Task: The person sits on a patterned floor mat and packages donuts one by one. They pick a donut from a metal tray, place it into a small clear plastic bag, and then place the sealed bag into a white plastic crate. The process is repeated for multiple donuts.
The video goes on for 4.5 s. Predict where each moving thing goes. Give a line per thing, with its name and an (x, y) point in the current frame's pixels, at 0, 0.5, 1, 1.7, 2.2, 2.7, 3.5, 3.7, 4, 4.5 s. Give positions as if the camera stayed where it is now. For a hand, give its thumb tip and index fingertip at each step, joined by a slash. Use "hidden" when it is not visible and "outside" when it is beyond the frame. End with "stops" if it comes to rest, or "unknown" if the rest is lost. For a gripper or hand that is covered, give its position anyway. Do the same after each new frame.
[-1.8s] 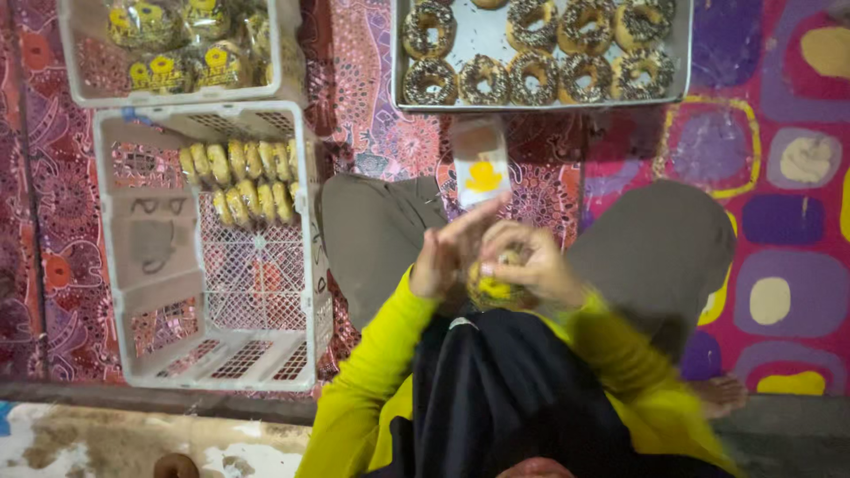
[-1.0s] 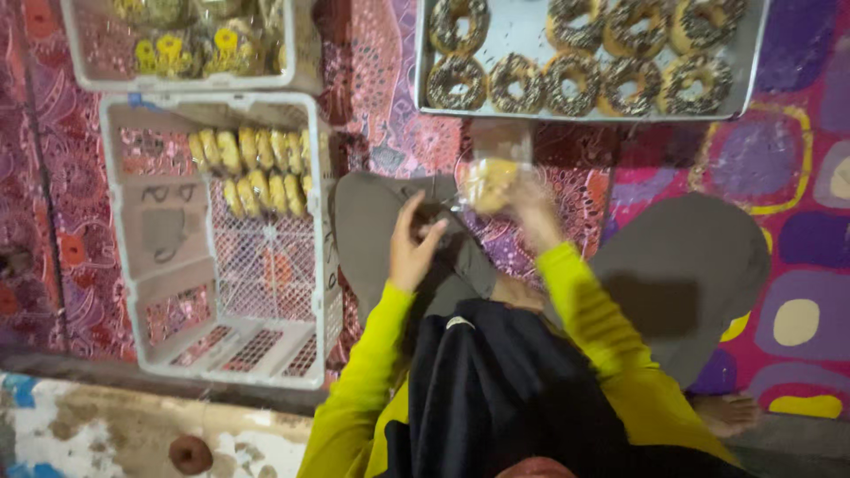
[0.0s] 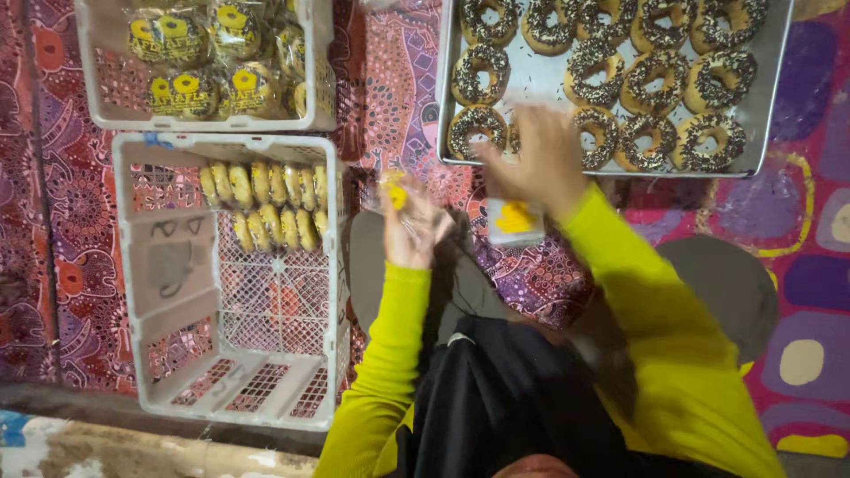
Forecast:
chocolate sprinkle donut: (479, 74) (479, 74) (511, 65) (565, 240) (610, 327) (590, 388) (520, 348) (441, 252) (486, 258) hidden
clear bag with yellow logo: (409, 202) (403, 192) (415, 175) (541, 232) (614, 319) (602, 387) (524, 352) (444, 262) (488, 263) hidden
left hand: (391, 194)/(409, 176) (373, 191)/(394, 169) (385, 169)/(409, 144) (530, 209)/(532, 189) (574, 262)/(591, 251) (582, 319)/(591, 306) (486, 295)/(497, 287) (422, 292)/(416, 286) (460, 293)/(449, 266) (508, 229)/(494, 173)
right hand: (467, 165)/(497, 120) (465, 99)/(516, 11) (486, 93)/outside (551, 273)/(638, 202) (638, 284)/(626, 259) (629, 333)/(625, 310) (529, 295)/(517, 293) (471, 274)/(470, 269) (516, 246)/(519, 234) (500, 182)/(512, 173)

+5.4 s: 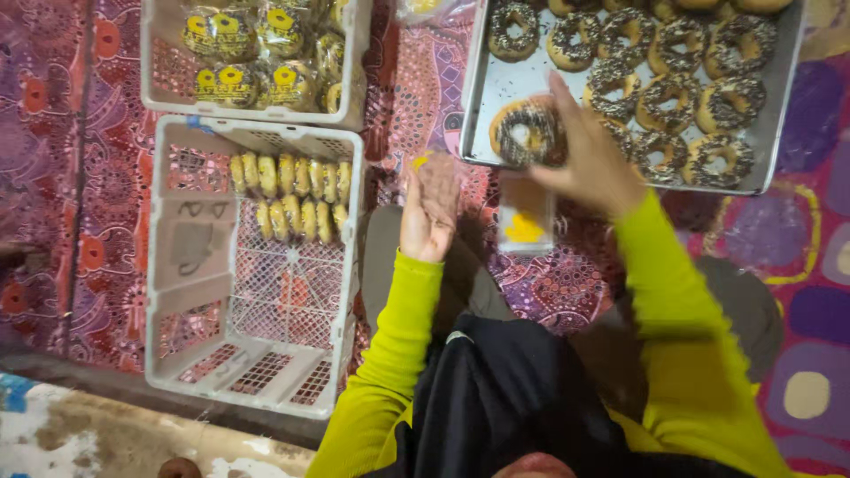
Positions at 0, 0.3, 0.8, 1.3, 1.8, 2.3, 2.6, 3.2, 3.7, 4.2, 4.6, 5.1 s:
donut in clear printed bag: hidden hidden hidden hidden hidden hidden hidden (522, 254) (206, 222) (215, 218) stops
chocolate sprinkle donut: hidden hidden (616, 186) (616, 186) (616, 186) (616, 186) (616, 186) (528, 245) (218, 228) (228, 216) stops
chocolate sprinkle donut: (526, 133) (528, 194) (550, 251) (572, 326) (492, 276) (428, 235) (457, 264) (523, 232) (233, 233) (242, 216) stops
clear bag with yellow logo: hidden hidden (616, 186) (616, 186) (616, 186) (616, 186) (616, 186) (528, 245) (218, 228) (228, 216) stops
clear bag with yellow logo: (436, 179) (522, 193) (566, 269) (590, 344) (500, 289) (435, 248) (462, 269) (526, 232) (232, 234) (242, 216) stops
left hand: (411, 175)/(429, 155) (480, 178)/(493, 160) (540, 243)/(528, 209) (559, 281)/(572, 278) (574, 376)/(593, 362) (413, 280)/(411, 281) (446, 289)/(443, 276) (538, 269)/(530, 234) (251, 234)/(185, 213) (228, 213)/(194, 232) (228, 211)/(195, 221) (508, 205)/(482, 172)
right hand: (520, 180)/(541, 82) (533, 230)/(610, 158) (571, 246)/(562, 237) (615, 304)/(609, 287) (587, 353)/(576, 321) (462, 272)/(462, 267) (481, 267)/(480, 256) (542, 267)/(547, 234) (502, 298)/(485, 284) (551, 286)/(530, 281) (576, 283)/(560, 278) (530, 197)/(530, 192)

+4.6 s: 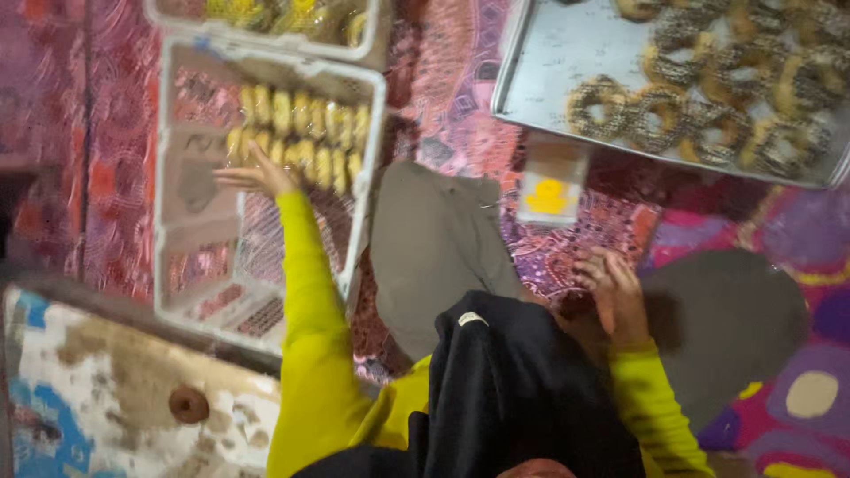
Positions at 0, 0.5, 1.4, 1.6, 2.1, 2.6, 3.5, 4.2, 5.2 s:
chocolate sprinkle donut: outside outside outside outside (624, 172) (621, 207) (589, 353) (494, 240) hidden
clear bag with yellow logo: (551, 186) (559, 177) (404, 140) (406, 149) (605, 147) (615, 194) (586, 342) (493, 232) hidden
clear bag with yellow logo: hidden hidden (563, 182) (563, 182) (563, 182) (563, 182) (563, 182) (563, 182) (552, 200)
left hand: (254, 136)/(219, 144) (548, 164)/(526, 124) (383, 126)/(405, 118) (383, 130)/(406, 118) (546, 114)/(586, 99) (609, 183)/(616, 163) (575, 289)/(618, 271) (458, 185)/(465, 177) (536, 205)/(536, 143)
right hand: (612, 256)/(595, 248) (575, 157)/(576, 151) (546, 20)/outside outside (599, 203)/(744, 129) (656, 248)/(718, 217) (564, 317)/(560, 302) (519, 173)/(501, 172) (534, 168)/(539, 171)

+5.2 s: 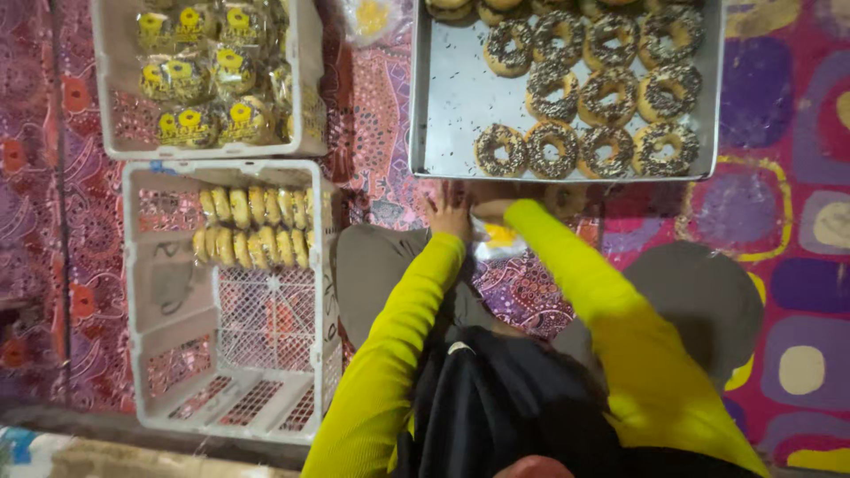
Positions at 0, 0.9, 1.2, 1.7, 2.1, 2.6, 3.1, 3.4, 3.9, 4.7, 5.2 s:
chocolate sprinkle donut: (552, 93) (546, 100) (520, 233) (525, 258) (566, 365) (508, 370) (453, 287) (584, 192) (584, 201) stops
chocolate sprinkle donut: (501, 151) (501, 151) (501, 151) (501, 151) (501, 151) (501, 151) (501, 151) (501, 151) (501, 151) (517, 237) (534, 245)
clear bag with yellow logo: (495, 232) (426, 205) (490, 227) (526, 252) (565, 358) (509, 365) (453, 289) (584, 192) (584, 201) stops
clear bag with yellow logo: hidden (505, 225) (505, 225) (505, 225) (505, 225) (505, 225) (505, 225) (505, 225) (489, 227) (480, 213) (535, 237)
left hand: (484, 240)/(469, 184) (395, 190)/(422, 170) (447, 208)/(466, 186) (508, 239)/(520, 226) (545, 331)/(553, 323) (478, 309)/(496, 304) (437, 313)/(429, 293) (503, 242)/(481, 197) (484, 209)/(459, 186) (444, 203)/(461, 183) (503, 232)/(531, 225)
right hand: (474, 206)/(480, 208) (529, 133)/(573, 44) (498, 276)/(563, 210) (545, 264)/(546, 245) (580, 319)/(571, 294) (507, 322)/(499, 313) (474, 283)/(476, 267) (570, 203)/(577, 206) (493, 227)/(493, 195) (524, 258)/(593, 179) (551, 266)/(550, 246)

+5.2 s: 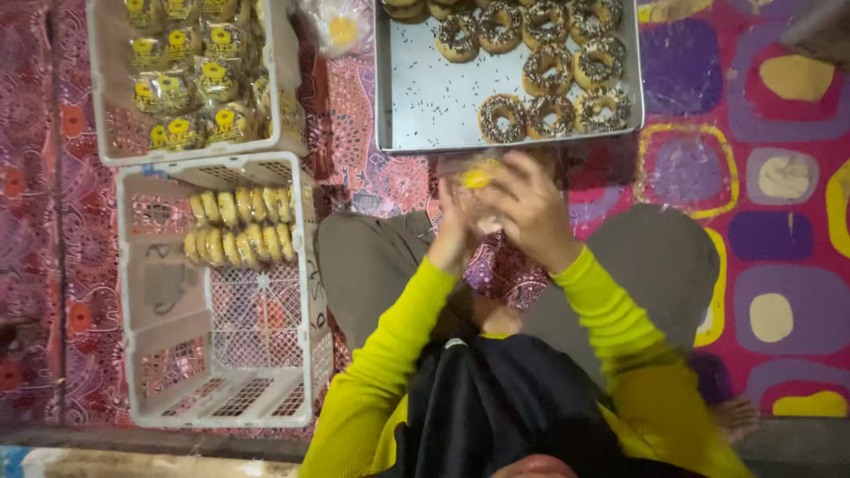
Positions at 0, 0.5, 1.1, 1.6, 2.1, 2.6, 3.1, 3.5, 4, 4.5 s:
chocolate sprinkle donut: hidden hidden hidden hidden (430, 265) (306, 264) (291, 288) stops
chocolate sprinkle donut: (481, 197) (510, 293) (428, 253) (524, 191) (423, 252) (357, 269) (303, 283) stops
chocolate sprinkle donut: (549, 69) (549, 69) (549, 69) (549, 69) (549, 69) (549, 69) (549, 69) (549, 69) (541, 71) (468, 201)
clear bag with yellow logo: hidden hidden hidden hidden (430, 265) (306, 264) (290, 281) hidden hidden hidden
clear bag with yellow logo: (478, 186) (509, 287) (428, 252) (524, 191) (423, 253) (356, 267) (303, 279) hidden hidden hidden
clear bag with yellow logo: hidden (471, 200) (471, 200) (471, 200) (471, 200) (471, 200) (475, 221) (463, 211) (430, 186) (453, 193)
left hand: (456, 192)/(480, 185) (499, 285)/(509, 272) (395, 253)/(401, 256) (491, 215)/(485, 200) (431, 271)/(408, 238) (320, 269)/(277, 255) (465, 229)/(451, 180) (449, 199)/(425, 173) (396, 181)/(415, 164) (440, 183)/(443, 164)
right hand: (494, 210)/(490, 189) (552, 233)/(550, 218) (441, 236)/(434, 232) (529, 204)/(537, 196) (478, 248)/(472, 227) (524, 239)/(513, 227) (469, 206)/(480, 210) (456, 210)/(457, 188) (533, 95)/(569, 15) (481, 233)/(529, 149)

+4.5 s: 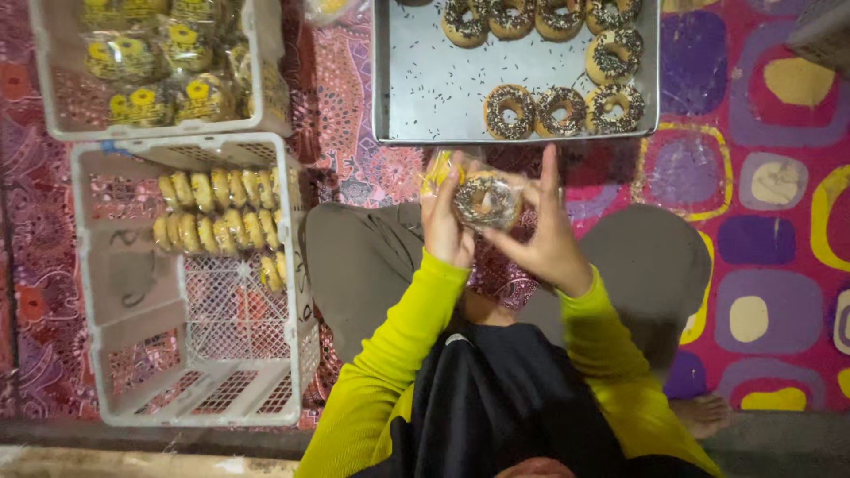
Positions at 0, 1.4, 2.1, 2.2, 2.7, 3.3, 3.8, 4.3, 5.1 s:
chocolate sprinkle donut: (486, 202) (473, 307) (532, 164) (536, 165) (546, 167) stops
chocolate sprinkle donut: (615, 56) (615, 56) (615, 56) (615, 56) (615, 56) (615, 56) (643, 63) (490, 202) (520, 311)
chocolate sprinkle donut: (509, 112) (509, 112) (509, 112) (509, 112) (509, 112) (522, 116) (441, 123) stops
chocolate sprinkle donut: (559, 113) (559, 113) (559, 113) (559, 113) (559, 113) (571, 113) (477, 84) stops
chocolate sprinkle donut: (614, 109) (614, 109) (614, 109) (614, 109) (614, 109) (616, 108) (515, 122) stops
clear bag with yellow logo: (467, 190) (473, 302) (532, 164) (536, 165) (546, 167) stops
clear bag with yellow logo: (469, 196) (469, 196) (469, 196) (469, 196) (471, 202) (424, 203) (435, 176) (473, 190) (531, 302)
left hand: (448, 174)/(449, 153) (440, 249)/(456, 247) (452, 218)/(439, 186) (460, 211)/(446, 171) (457, 189)/(431, 156) (407, 200)/(427, 195) (414, 179)/(444, 170) (471, 185)/(463, 165) (505, 277)/(516, 275)
right hand: (490, 230)/(552, 148) (473, 263)/(468, 264) (521, 185)/(536, 178) (508, 183)/(515, 183) (448, 191)/(449, 178) (617, 115)/(631, 116) (607, 102)/(677, 21) (502, 227)/(566, 152) (563, 238)/(564, 230)

